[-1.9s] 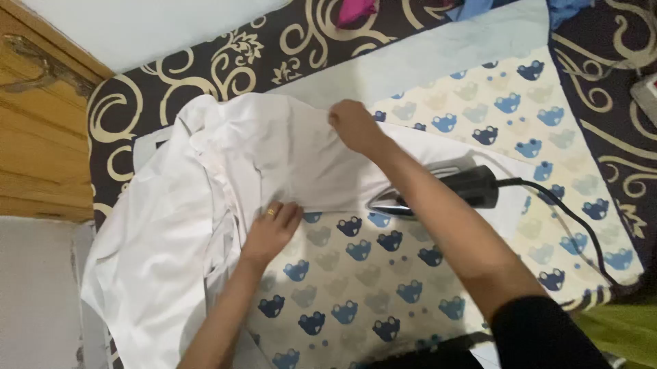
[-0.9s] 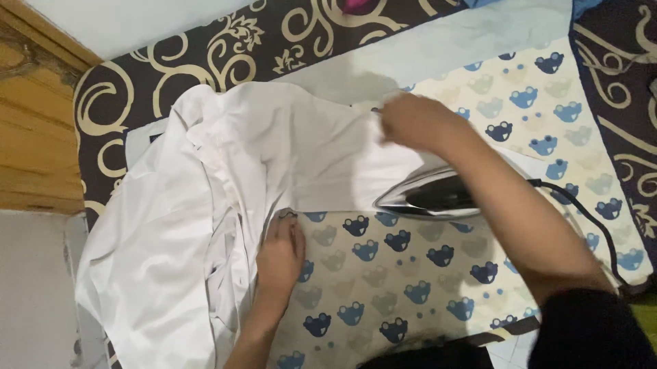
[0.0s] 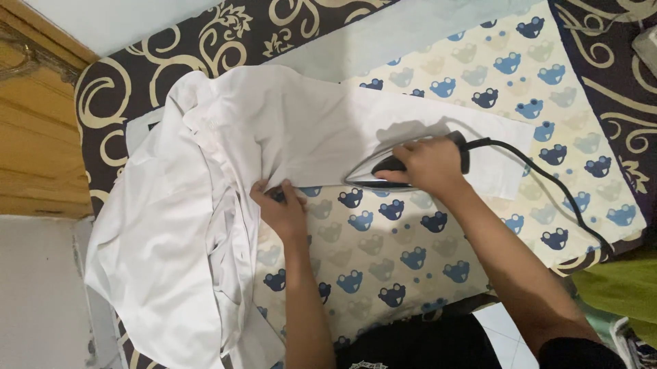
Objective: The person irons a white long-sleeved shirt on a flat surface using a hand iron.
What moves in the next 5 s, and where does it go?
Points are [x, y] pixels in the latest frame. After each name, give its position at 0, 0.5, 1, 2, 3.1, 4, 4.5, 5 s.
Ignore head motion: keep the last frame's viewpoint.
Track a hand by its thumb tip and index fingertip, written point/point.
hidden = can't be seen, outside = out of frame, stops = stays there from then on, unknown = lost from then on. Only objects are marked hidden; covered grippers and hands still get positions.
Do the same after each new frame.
white long-sleeved shirt: [226, 179] [228, 180] [223, 180] [221, 176] [222, 176] [224, 173] [265, 152] [260, 152]
black and silver hand iron: [411, 164] [368, 166] [348, 166] [339, 146] [335, 103] [346, 91] [329, 142] [314, 114]
left hand: [287, 182]/[270, 179] [282, 182]/[270, 181] [278, 181]/[274, 179] [285, 181]/[277, 175] [287, 181]/[277, 176] [297, 193]/[290, 184] [279, 59]/[280, 54] [275, 48]/[263, 51]
right hand: [377, 176]/[403, 158] [337, 178]/[361, 161] [317, 178]/[341, 159] [310, 146]/[334, 137] [304, 103]/[333, 94] [319, 84]/[345, 81] [335, 157]/[333, 126] [309, 137]/[304, 98]

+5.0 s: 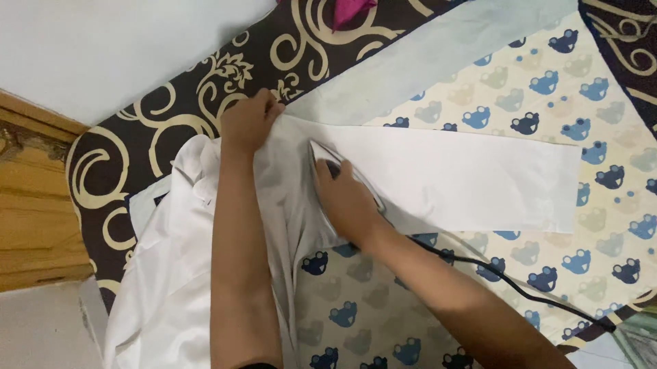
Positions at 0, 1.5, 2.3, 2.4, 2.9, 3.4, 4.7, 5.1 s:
white long-sleeved shirt: [277, 215] [249, 235] stops
black and silver hand iron: [347, 192] [329, 189] [330, 183] [324, 166] [348, 216] [340, 187] [379, 174] [405, 196]
left hand: [283, 107]/[270, 110] [341, 304]/[325, 278] [326, 288]/[297, 270] [326, 288]/[296, 271] [322, 286]/[296, 272] [254, 265]/[271, 259] [294, 150]/[278, 122] [294, 154]/[275, 123]
right hand: [334, 202]/[324, 161] [315, 185]/[313, 157] [316, 175]/[312, 154] [309, 151]/[304, 131] [339, 213]/[325, 184] [330, 185]/[320, 151] [372, 167]/[369, 139] [403, 190]/[391, 162]

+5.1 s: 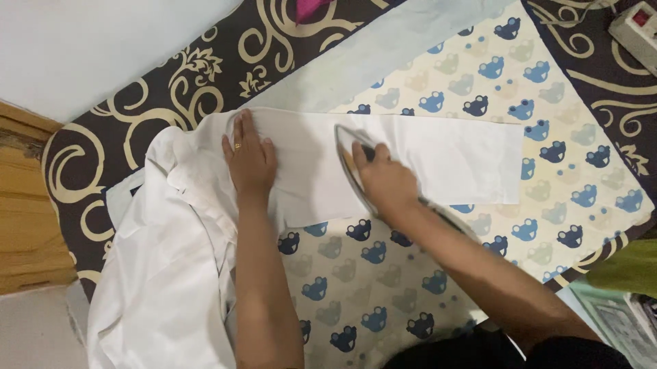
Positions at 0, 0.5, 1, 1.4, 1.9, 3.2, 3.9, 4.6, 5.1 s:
white long-sleeved shirt: [218, 217] [218, 217] [218, 217] [218, 217] [218, 217] [218, 217] [218, 217] [218, 217] [211, 249]
black and silver hand iron: [374, 174] [388, 169] [421, 147] [445, 179] [479, 172] [518, 138] [456, 189] [404, 169] [368, 156]
left hand: [265, 141]/[245, 112] [274, 142]/[264, 115] [272, 143]/[249, 115] [270, 143]/[246, 113] [271, 145]/[251, 115] [263, 144]/[250, 117] [338, 216]/[310, 191] [309, 250]/[275, 241] [296, 252]/[271, 238]
right hand: [371, 169]/[358, 143] [383, 160]/[374, 135] [417, 143]/[415, 115] [442, 172]/[442, 146] [482, 169]/[485, 138] [483, 135]/[521, 128] [428, 202]/[455, 188] [372, 175]/[395, 165] [333, 161]/[360, 147]

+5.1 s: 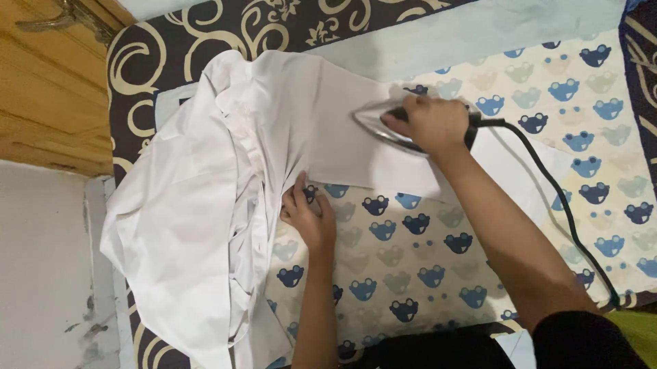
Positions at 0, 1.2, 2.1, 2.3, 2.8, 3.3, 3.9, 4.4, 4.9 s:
black and silver hand iron: [419, 125] [335, 140] [381, 170] [394, 159] [418, 109] [519, 173] outside outside outside
left hand: [320, 196]/[302, 174] [292, 206]/[281, 187] [305, 198]/[304, 179] [320, 194]/[312, 175] [320, 193]/[302, 176] [373, 190]/[379, 184] [556, 203]/[545, 152] [556, 206]/[549, 159] [446, 163]/[446, 135]
right hand: [384, 119]/[414, 115] [321, 166]/[331, 142] [354, 185]/[383, 177] [365, 170]/[391, 154] [386, 88]/[414, 94] [461, 160]/[492, 162] [651, 113]/outside outside outside

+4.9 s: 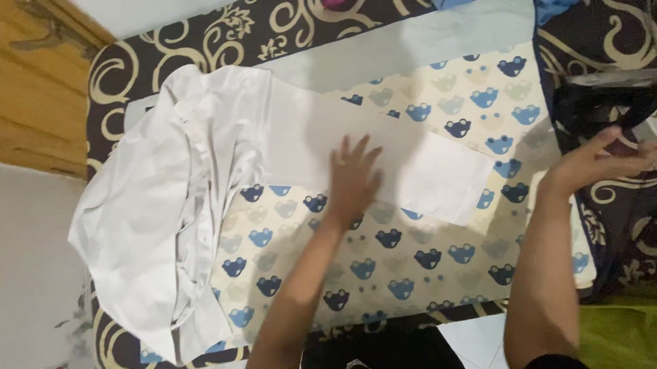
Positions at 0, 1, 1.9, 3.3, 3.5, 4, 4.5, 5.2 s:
white long-sleeved shirt: [205, 169] [184, 166] [238, 165] [296, 170] [314, 166] [337, 161] [356, 154] [349, 168]
left hand: [379, 172]/[378, 146] [234, 174]/[232, 173] [203, 191]/[196, 180] [84, 263]/[92, 261] [82, 268]/[91, 266] [62, 283]/[67, 282] [243, 232]/[245, 220] [135, 248]/[151, 241]
right hand: [611, 129]/[639, 133] [383, 29]/outside [362, 115]/[378, 96] [520, 141]/[531, 131] [346, 227]/[343, 211] [405, 145]/[398, 135] [415, 173]/[398, 184] [469, 162]/[438, 155]

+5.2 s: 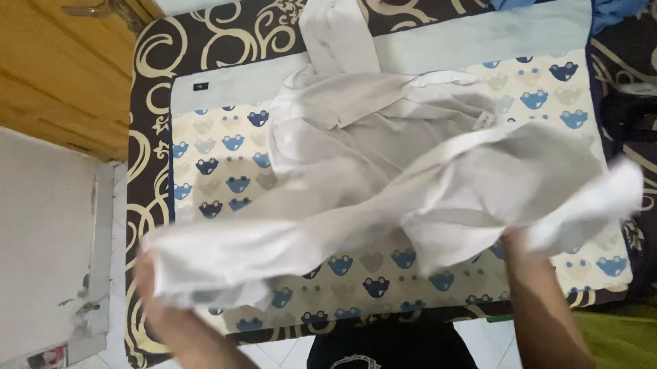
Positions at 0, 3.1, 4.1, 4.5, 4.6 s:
white long-sleeved shirt: [390, 174] outside [351, 104] [360, 126] [361, 127]
left hand: [178, 234]/[189, 228] outside unknown
right hand: [515, 177]/[481, 169] outside [521, 160]/[510, 136] [511, 162]/[507, 153] [513, 117]/[513, 101]

